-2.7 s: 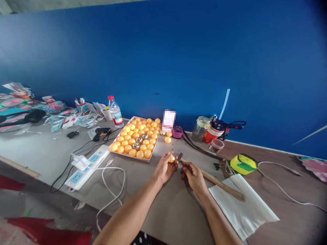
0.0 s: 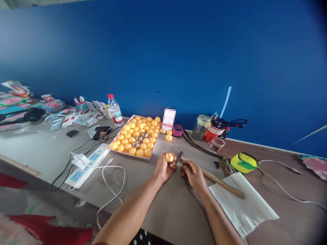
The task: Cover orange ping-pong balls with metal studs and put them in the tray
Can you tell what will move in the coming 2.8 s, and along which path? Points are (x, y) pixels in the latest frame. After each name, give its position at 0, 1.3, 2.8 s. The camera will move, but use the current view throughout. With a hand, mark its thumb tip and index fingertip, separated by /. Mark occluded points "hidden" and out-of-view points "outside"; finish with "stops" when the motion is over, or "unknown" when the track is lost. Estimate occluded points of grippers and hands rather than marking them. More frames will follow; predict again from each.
orange ping-pong ball: (169, 157) (171, 155) (176, 154)
left hand: (167, 150)/(173, 155) (170, 152)/(172, 153) (177, 160)/(178, 152)
right hand: (183, 166)/(181, 164) (184, 166)/(181, 164) (190, 167)/(191, 162)

